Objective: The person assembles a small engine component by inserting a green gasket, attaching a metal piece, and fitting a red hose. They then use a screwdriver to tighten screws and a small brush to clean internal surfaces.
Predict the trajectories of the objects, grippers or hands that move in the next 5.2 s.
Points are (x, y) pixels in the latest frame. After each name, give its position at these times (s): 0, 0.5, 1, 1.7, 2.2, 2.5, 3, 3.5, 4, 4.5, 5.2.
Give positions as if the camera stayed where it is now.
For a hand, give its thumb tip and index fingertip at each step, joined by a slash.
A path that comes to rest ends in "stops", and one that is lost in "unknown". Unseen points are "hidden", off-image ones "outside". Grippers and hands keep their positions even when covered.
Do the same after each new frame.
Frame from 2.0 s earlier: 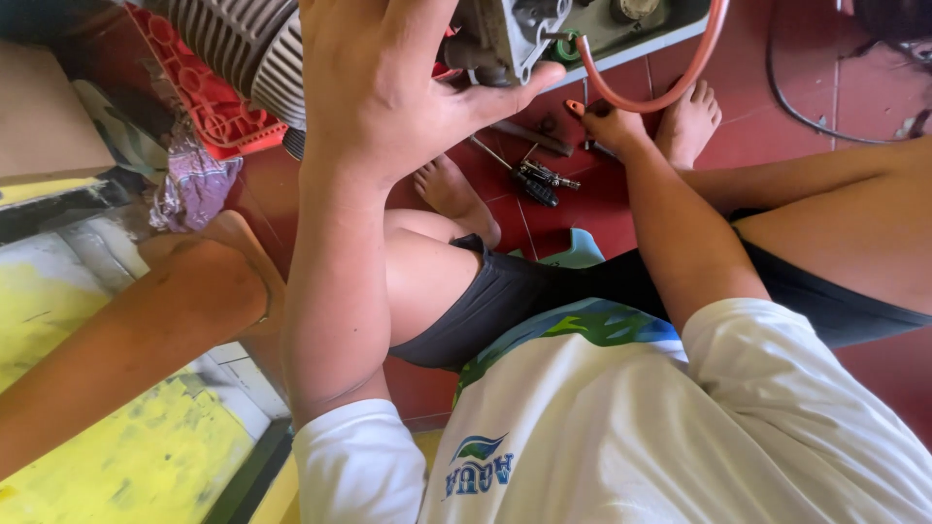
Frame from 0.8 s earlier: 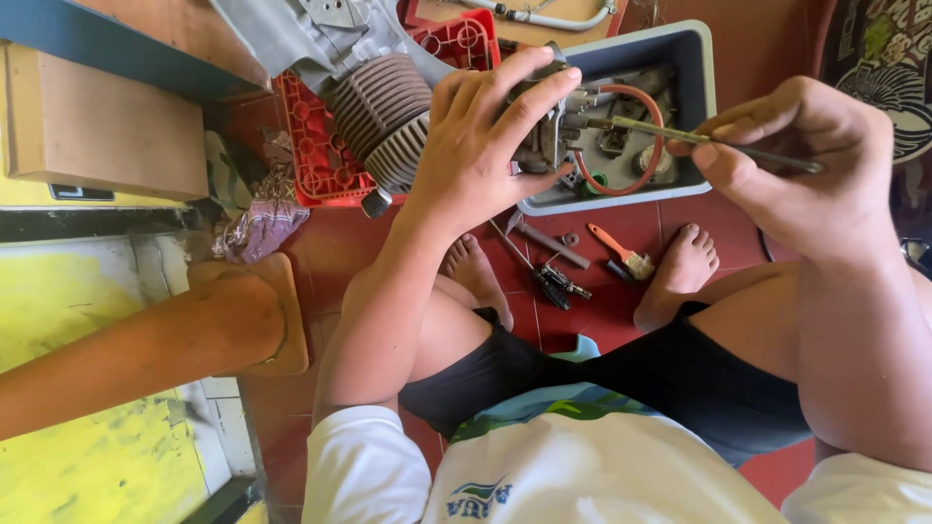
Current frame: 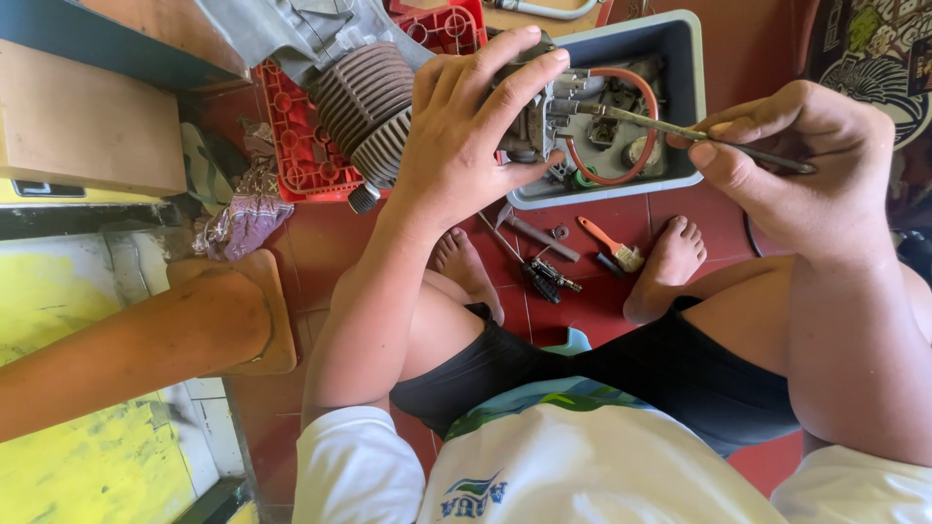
metal carburetor with red hose: (537, 114) (537, 117) (537, 116) (542, 114) (545, 119) (542, 121) (543, 122) (543, 139) (558, 146) stops
thin metal screwdriver shaft: (708, 140) (707, 144) (707, 140) (704, 144) (711, 142) (706, 141) (646, 116) (627, 133) (636, 142) (657, 151) (658, 153)
left hand: (567, 143)/(555, 61) (566, 147)/(556, 65) (557, 150)/(558, 65) (570, 152)/(561, 63) (570, 156)/(565, 64) (562, 156)/(565, 70) (549, 157)/(569, 75) (543, 174)/(564, 96) (551, 180)/(578, 103) (553, 180)/(596, 105) (544, 170)/(596, 108)
right hand: (694, 152)/(734, 143) (692, 155)/(735, 153) (693, 149)/(734, 148) (696, 152)/(735, 150) (702, 150)/(743, 149) (699, 152)/(730, 145) (683, 122)/(659, 98) (637, 130)/(650, 130) (650, 148)/(658, 150) (651, 161)/(645, 162) (655, 161)/(648, 163)

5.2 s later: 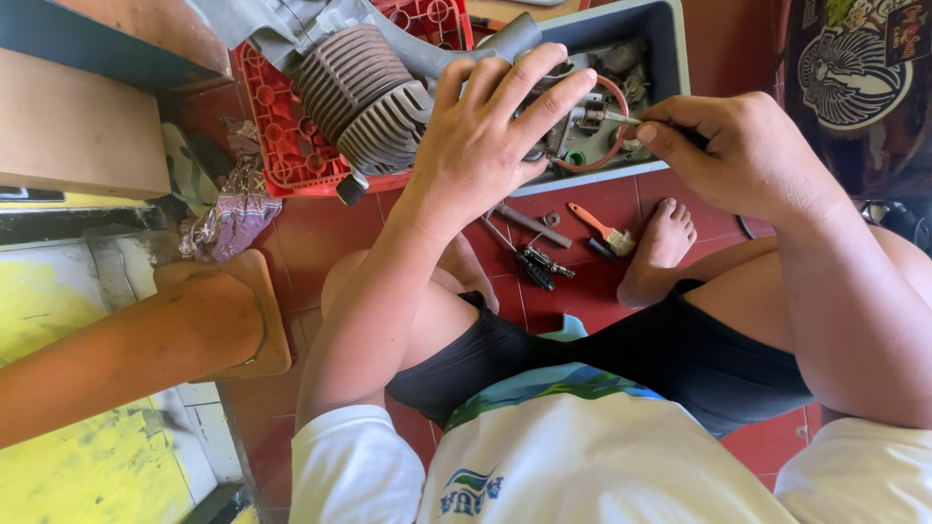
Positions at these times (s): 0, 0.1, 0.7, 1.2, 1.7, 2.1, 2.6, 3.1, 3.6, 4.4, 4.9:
metal carburetor with red hose: (555, 121) (555, 124) (558, 112) (557, 111) (555, 112) (556, 123) (554, 124) (549, 133) (541, 137) (550, 138) (551, 129)
thin metal screwdriver shaft: (648, 124) (637, 135) (648, 127) (648, 124) (646, 128) (642, 135) (643, 134) (633, 138) (628, 135) (634, 146) (630, 139)
left hand: (536, 147)/(585, 76) (537, 153)/(587, 81) (542, 148)/(583, 66) (544, 154)/(588, 68) (543, 154)/(585, 68) (533, 145)/(591, 80) (535, 144)/(590, 80) (539, 168)/(581, 91) (541, 177)/(565, 89) (533, 175)/(581, 93) (513, 118)/(586, 89)
right hand: (645, 132)/(639, 135) (640, 145)/(632, 142) (654, 132)/(643, 133) (650, 130)/(638, 138) (648, 135)/(635, 135) (649, 141)/(635, 141) (647, 140)/(635, 142) (641, 138)/(636, 131) (634, 138)/(630, 128) (638, 151)/(622, 152) (634, 144)/(626, 147)

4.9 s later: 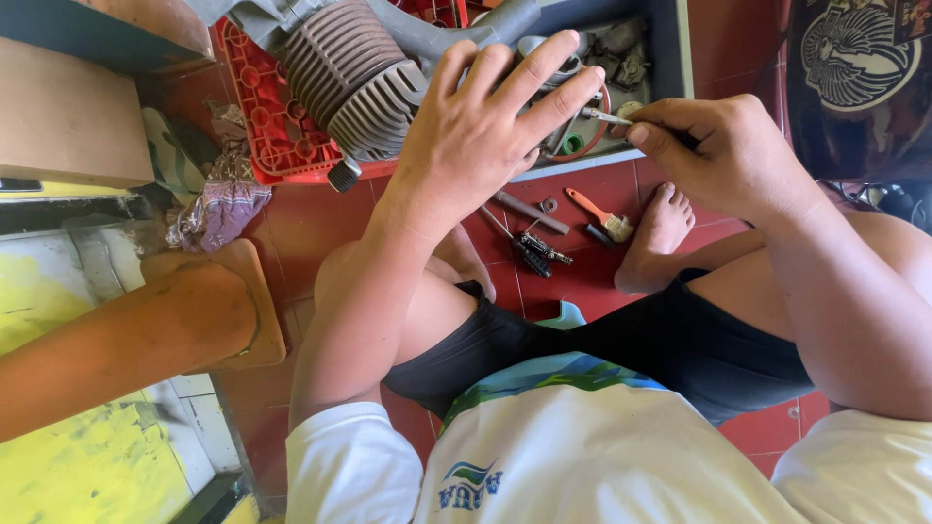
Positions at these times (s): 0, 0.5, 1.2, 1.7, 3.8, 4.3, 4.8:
metal carburetor with red hose: (552, 114) (554, 122) (555, 130) (553, 130) hidden hidden (521, 76)
thin metal screwdriver shaft: (633, 124) (633, 129) (639, 133) (635, 135) hidden hidden (551, 247)
black pocket screwdriver tool with keychain: (540, 247) (540, 247) (540, 247) (540, 247) (534, 245) (538, 223) (549, 222)
left hand: (511, 102)/(590, 71) (532, 150)/(592, 83) (530, 144)/(595, 87) (537, 158)/(590, 88) unknown
right hand: (638, 129)/(629, 132) (638, 135)/(628, 128) (639, 140)/(637, 131) (645, 130)/(641, 124) (527, 258)/(535, 235) (532, 237)/(541, 228) (535, 187)/(527, 200)

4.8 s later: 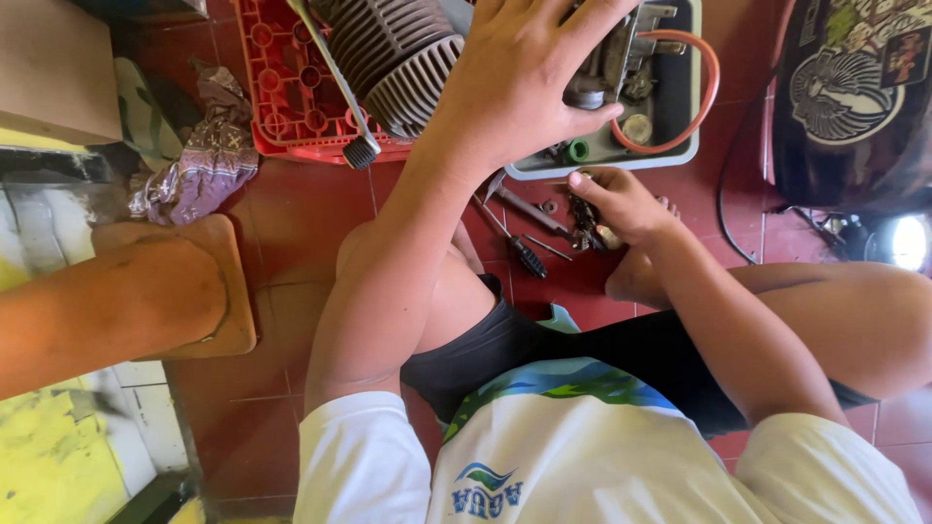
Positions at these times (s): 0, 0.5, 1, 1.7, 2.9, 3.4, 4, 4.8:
metal carburetor with red hose: (609, 51) outside (569, 90) (603, 109) (613, 136) (598, 138) (600, 132) (600, 129)
black pocket screwdriver tool with keychain: (582, 213) (716, 132) (713, 153) (702, 158) (675, 191) (694, 176) stops
left hand: (612, 105)/outside (576, 54)/outside (561, 147)/(623, 51) (580, 129)/(661, 87) (609, 123)/(657, 117) (576, 176)/(654, 110) (571, 185)/(657, 102) (568, 171)/(658, 99)
right hand: (569, 176)/(553, 191) (692, 92)/(701, 90) (688, 144)/(693, 186) (675, 149)/(676, 176) (649, 186)/(683, 187) (670, 174)/(678, 192) (678, 166)/(689, 197) (675, 168)/(687, 194)

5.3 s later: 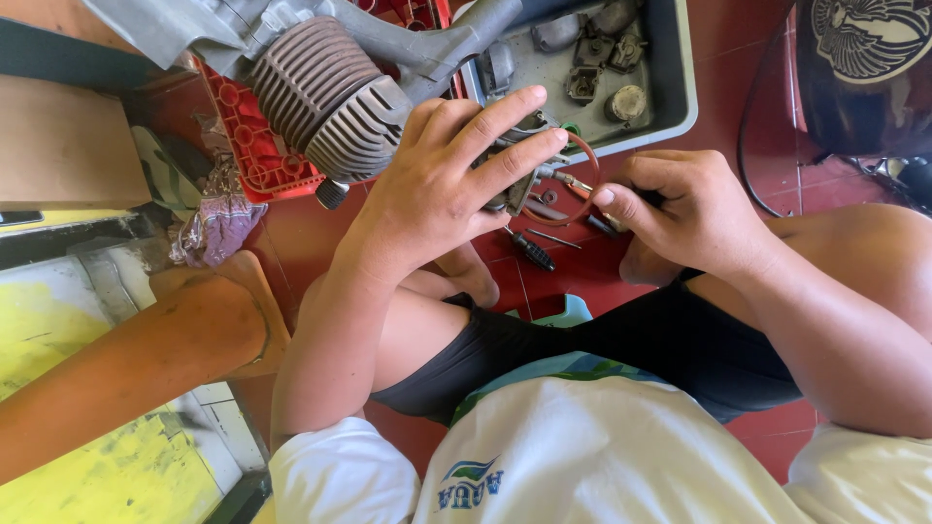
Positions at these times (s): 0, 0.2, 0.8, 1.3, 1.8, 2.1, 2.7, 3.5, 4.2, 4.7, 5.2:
metal carburetor with red hose: (517, 163) (519, 165) (522, 181) (524, 184) (521, 171) (524, 161) (525, 158) (524, 162) (527, 170) stops
left hand: (505, 205)/(556, 136) (511, 197)/(558, 140) (523, 196)/(569, 152) (525, 200)/(568, 151) (516, 221)/(565, 136) (521, 209)/(565, 126) (523, 208)/(562, 130) (517, 212)/(561, 133) (520, 223)/(571, 139) (519, 222)/(569, 137) (524, 205)/(579, 139)
right hand: (599, 194)/(635, 215) (600, 192)/(645, 215) (601, 215)/(620, 212) (599, 220)/(615, 217) (604, 197)/(623, 219) (610, 187)/(627, 209) (611, 187)/(628, 210) (613, 185)/(625, 211) (609, 200)/(641, 217) (610, 200)/(656, 223) (612, 203)/(641, 221)

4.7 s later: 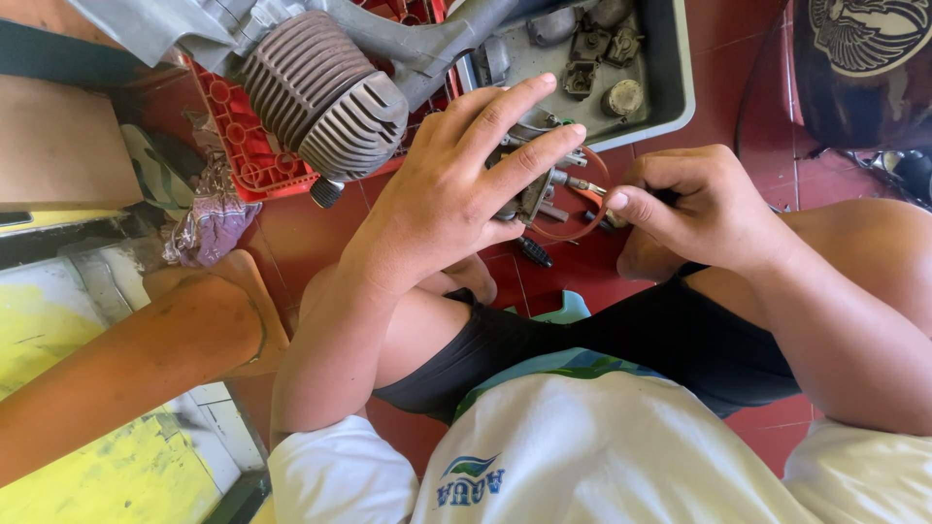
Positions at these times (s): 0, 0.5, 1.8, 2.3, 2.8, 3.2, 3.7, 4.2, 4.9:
black pocket screwdriver tool with keychain: (642, 196) (644, 200) (646, 204) (649, 209) (657, 208) (652, 215) (642, 217) (639, 218) (671, 201)
left hand: (517, 219)/(569, 133) (523, 203)/(579, 136) (528, 189)/(582, 140) (531, 197)/(587, 147) (536, 172)/(588, 149) (537, 191)/(587, 156) (521, 183)/(577, 156) (523, 191)/(579, 158) (542, 178)/(585, 148)
right hand: (610, 198)/(657, 220) (612, 200)/(641, 218) (616, 207)/(652, 219) (615, 211)/(643, 220) (622, 211)/(669, 228) (614, 224)/(626, 221) (606, 225)/(621, 224) (607, 226)/(623, 219) (638, 197)/(711, 227)

